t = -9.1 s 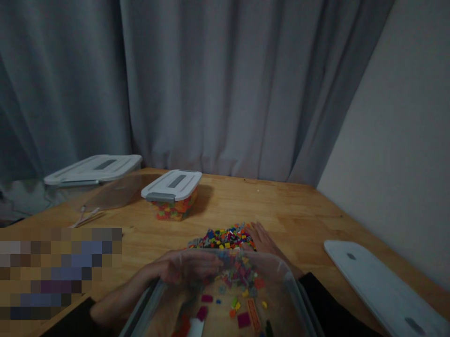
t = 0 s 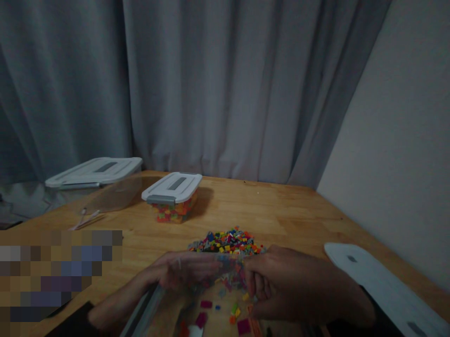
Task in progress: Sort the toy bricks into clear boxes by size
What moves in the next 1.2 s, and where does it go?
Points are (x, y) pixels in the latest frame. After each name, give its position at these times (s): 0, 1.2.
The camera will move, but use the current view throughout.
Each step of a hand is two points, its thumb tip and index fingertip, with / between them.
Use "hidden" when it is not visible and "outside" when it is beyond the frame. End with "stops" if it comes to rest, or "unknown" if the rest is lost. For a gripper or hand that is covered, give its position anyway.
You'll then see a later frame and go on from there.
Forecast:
left hand: (182, 275)/(213, 258) (187, 268)/(211, 258)
right hand: (259, 322)/(255, 300) outside/(247, 336)

